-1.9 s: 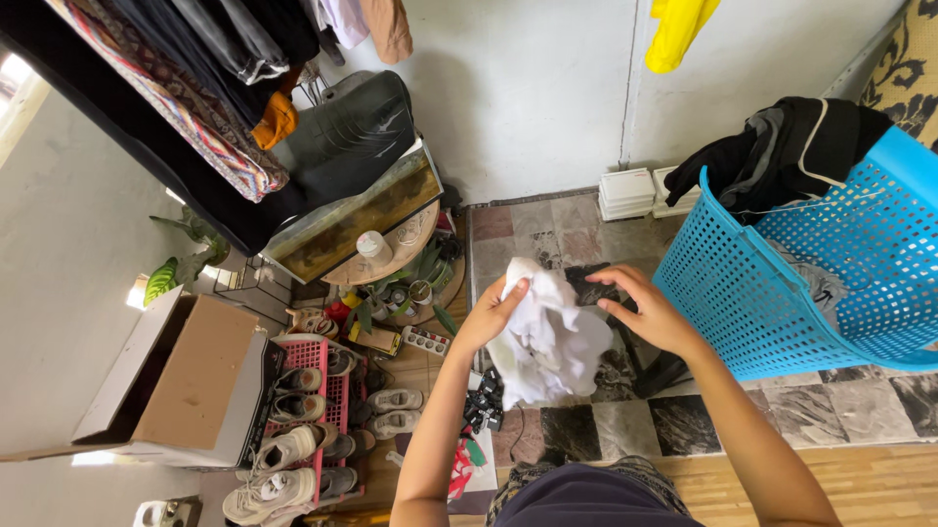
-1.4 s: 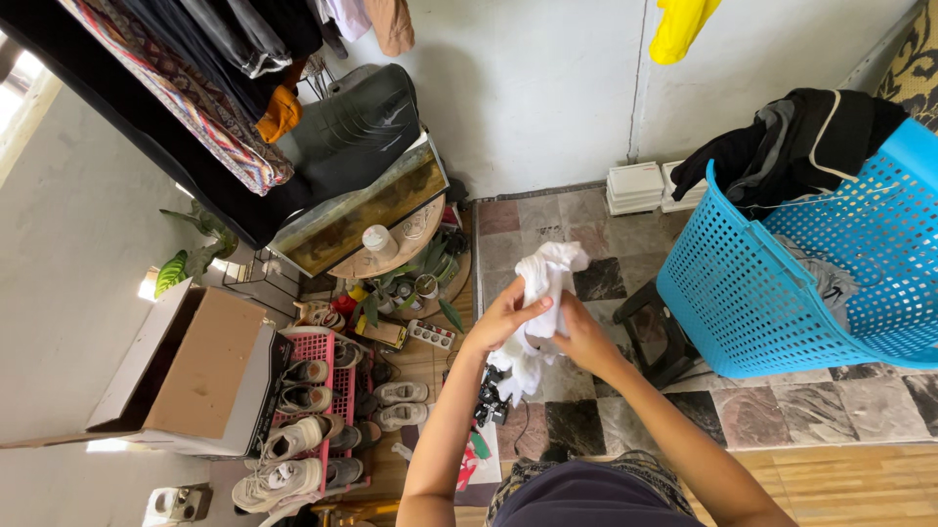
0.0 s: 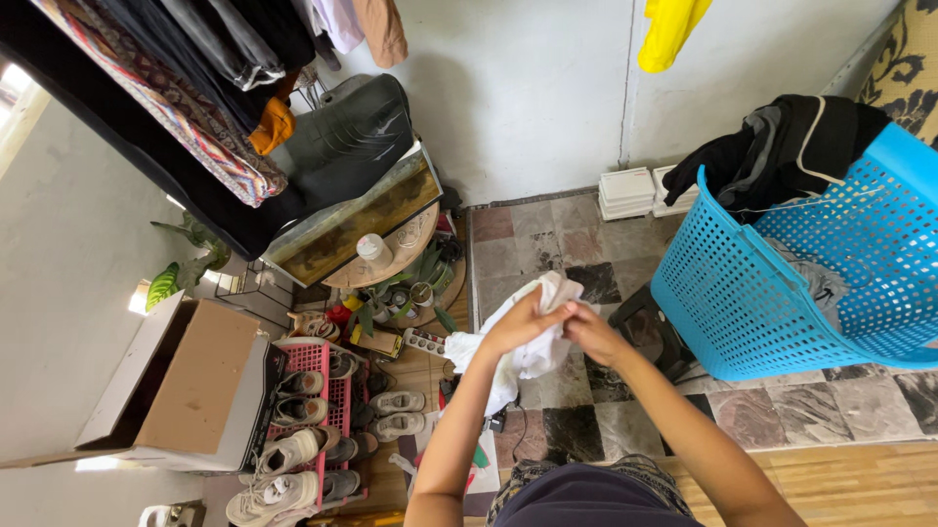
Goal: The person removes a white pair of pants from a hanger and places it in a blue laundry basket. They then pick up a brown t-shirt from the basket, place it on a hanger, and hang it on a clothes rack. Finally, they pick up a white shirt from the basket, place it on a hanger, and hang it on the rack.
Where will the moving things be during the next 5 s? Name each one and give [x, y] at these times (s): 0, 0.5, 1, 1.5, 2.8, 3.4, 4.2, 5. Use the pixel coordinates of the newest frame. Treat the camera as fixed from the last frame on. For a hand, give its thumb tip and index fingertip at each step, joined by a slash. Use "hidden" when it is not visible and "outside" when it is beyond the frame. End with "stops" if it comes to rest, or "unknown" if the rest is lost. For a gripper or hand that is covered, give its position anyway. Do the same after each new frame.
white long-sleeved shirt: [516, 340] [554, 371] [621, 347] [652, 356] [505, 286] [547, 299] [664, 374] [730, 413]
left hand: [575, 312]/[561, 292] [578, 324]/[555, 327] [652, 385]/[657, 353] [673, 438]/[694, 403] [412, 239]/[408, 237] [513, 276]/[503, 267] [640, 329]/[635, 317] [726, 360]/[729, 360]
right hand: [557, 317]/[548, 310] [552, 322]/[534, 326] [599, 321]/[582, 317] [598, 318]/[585, 307] [712, 297]/[723, 279] [653, 302]/[641, 284] [698, 351]/[701, 341] [785, 397]/[783, 383]

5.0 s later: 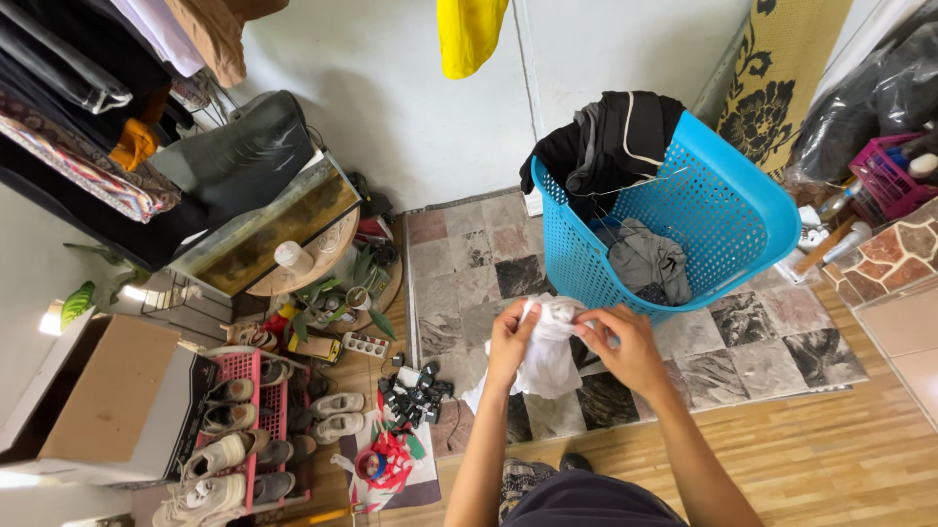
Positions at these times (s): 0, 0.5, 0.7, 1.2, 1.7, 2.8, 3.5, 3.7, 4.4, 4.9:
white long-sleeved shirt: [542, 354] [586, 369] [590, 362] [582, 347] [548, 331] [577, 352] [598, 324] [596, 327] [533, 389] [555, 330]
left hand: [538, 309]/[546, 310] [572, 326]/[567, 324] [594, 354]/[572, 326] [550, 330]/[551, 317] [505, 318]/[495, 294] [564, 344]/[533, 312] [529, 333]/[530, 323] [485, 327]/[492, 317] [508, 317]/[524, 320] [416, 305]/[434, 297]
right hand: [578, 333]/[580, 322] [602, 320]/[608, 312] [608, 327]/[615, 298] [650, 323]/[653, 289] [710, 312]/[702, 308] [568, 300]/[568, 262] [630, 278]/[641, 238] [661, 267]/[664, 231] [560, 357]/[561, 340] [656, 278]/[648, 278]

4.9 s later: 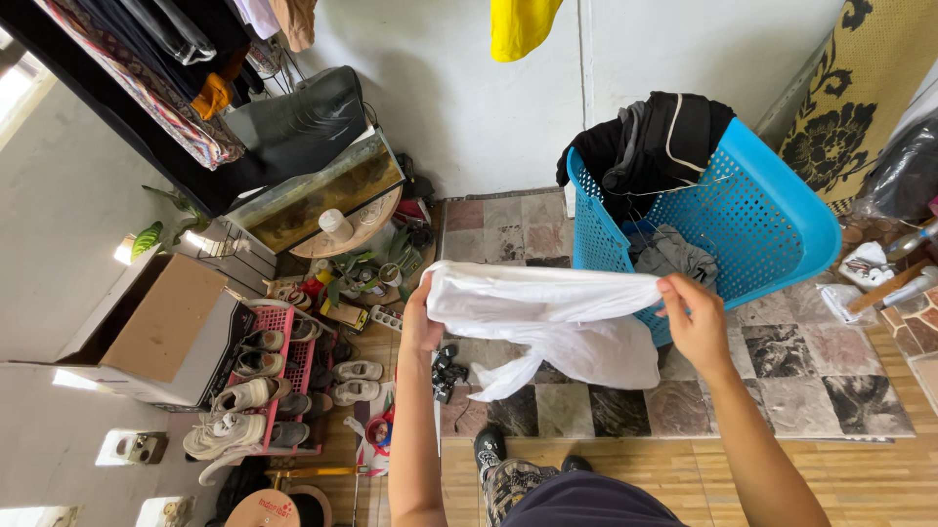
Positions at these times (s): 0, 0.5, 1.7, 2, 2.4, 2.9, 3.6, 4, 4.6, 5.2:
white long-sleeved shirt: [557, 319] [607, 327] [606, 385] [620, 387] [619, 388] [512, 336] [447, 309] [489, 319] [537, 326] [560, 333]
left hand: [427, 276]/[445, 270] [473, 318]/[483, 302] [692, 448]/[694, 430] [723, 491]/[731, 479] [660, 403]/[666, 390] [432, 285]/[438, 300] [392, 249]/[398, 245] [467, 274]/[473, 245] [455, 284]/[472, 292] [551, 359]/[547, 340]
right hand: [664, 282]/[657, 281] [729, 259]/[711, 265] [585, 352]/[572, 340] [599, 360]/[586, 343] [606, 382]/[593, 361] [601, 367]/[589, 350] [650, 382]/[649, 362] [535, 354]/[546, 299] [585, 282]/[570, 265] [587, 311]/[573, 278]

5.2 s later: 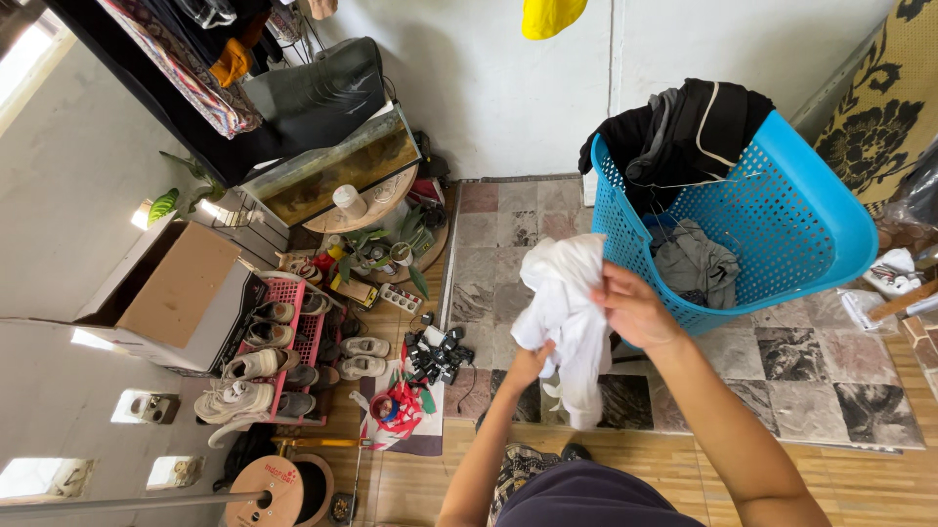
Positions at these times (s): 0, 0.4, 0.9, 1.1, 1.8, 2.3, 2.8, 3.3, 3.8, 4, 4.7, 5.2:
white long-sleeved shirt: [567, 315] [588, 292] [506, 315] [509, 315] [496, 288] [490, 307] [519, 305] [538, 271] [432, 290] [397, 264] [410, 224] [435, 215]
left hand: [556, 340]/[553, 321] [483, 302]/[499, 304] [467, 274]/[488, 254] [476, 264]/[478, 270] [401, 251]/[408, 270] [450, 251]/[456, 266] [439, 278]/[445, 293] [507, 289]/[517, 286] [415, 199]/[408, 210] [428, 194]/[414, 205] [371, 170]/[361, 158] [384, 155]/[389, 141]
right hand: [599, 293]/[585, 259] [685, 227]/[674, 205] [564, 301]/[560, 282] [563, 298]/[557, 296] [641, 256]/[640, 237] [532, 318]/[531, 297] [581, 240]/[574, 204] [549, 201]/[542, 158] [522, 278]/[516, 258] [465, 228]/[457, 195] [424, 179]/[435, 174] [466, 188]/[479, 172]

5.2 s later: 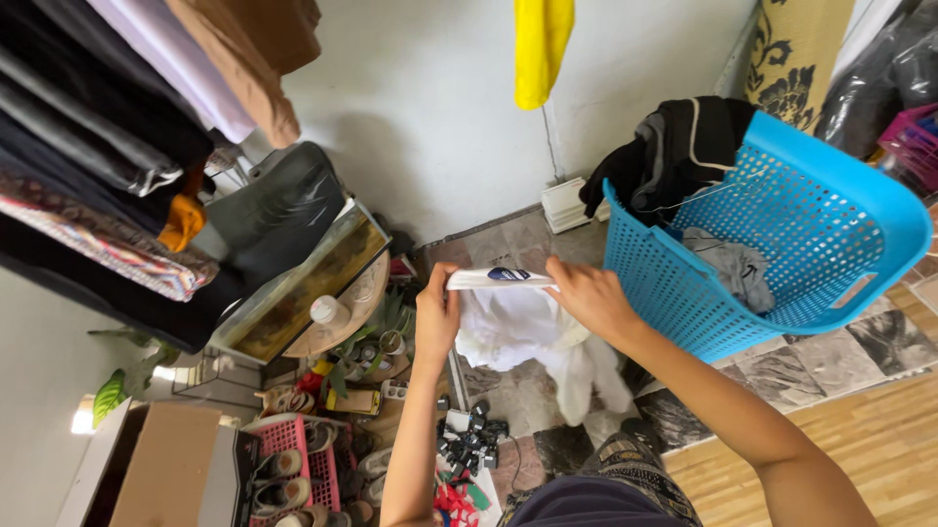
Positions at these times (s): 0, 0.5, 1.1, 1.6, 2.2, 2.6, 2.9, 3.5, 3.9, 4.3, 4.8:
white long-sleeved shirt: [531, 329] [506, 348] [573, 308] [597, 307] [576, 305] [583, 285] [589, 280] [590, 294] [594, 287] [614, 281] [623, 280]
white wire hanger: [689, 199] [651, 233] [657, 246] [661, 228] [634, 239] [637, 235] [691, 209] [682, 226] [723, 183] [725, 188] [713, 201]
thin grey wire hanger: hidden hidden hidden hidden hidden hidden hidden [710, 230] [711, 177] [720, 172] [719, 199]
left hand: [455, 284]/[457, 268] [506, 279]/[502, 279] [524, 278]/[524, 275] [550, 264]/[547, 261] [553, 252]/[551, 250] [559, 245]/[557, 242] [561, 241]/[556, 236] [580, 222]/[569, 234] [596, 206]/[571, 214] [643, 178]/[626, 159] [654, 183]/[647, 175]
right hand: [548, 288]/[558, 267] [677, 239]/[685, 220] [725, 222]/[717, 219] [777, 200]/[758, 199] [722, 229]/[699, 222] [739, 220]/[713, 212] [828, 205]/[789, 185] [787, 219]/[763, 208] [888, 169]/[856, 161] [887, 174]/[854, 165] [859, 187]/[824, 180]

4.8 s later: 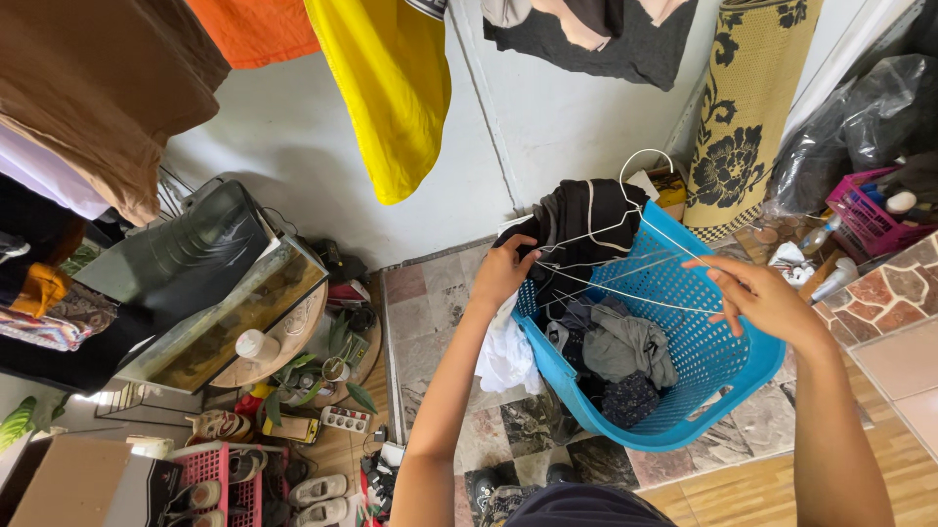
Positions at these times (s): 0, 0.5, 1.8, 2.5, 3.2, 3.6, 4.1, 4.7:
white long-sleeved shirt: [506, 351] [505, 360] [484, 348] [388, 343] [279, 350] [214, 352] [217, 365] [203, 358]
white wire hanger: [630, 259] [629, 267] [588, 272] [430, 291] [332, 265] [247, 265] [167, 314] [141, 290]
thin grey wire hanger: [589, 278] [578, 275] [593, 318] hidden hidden hidden hidden hidden
left hand: [538, 254]/[532, 245] [530, 254]/[529, 248] [451, 287]/[458, 273] [368, 254]/[360, 255] [227, 273]/[224, 274] [154, 273]/[150, 280] [69, 337]/[58, 347] [64, 329]/[59, 340]
right hand: [710, 277]/[685, 265] [714, 283]/[689, 277] [673, 288]/[647, 282] [488, 293]/[470, 288] [399, 259]/[390, 255] [374, 306]/[368, 284] [352, 265]/[356, 259] [248, 280]/[250, 261]

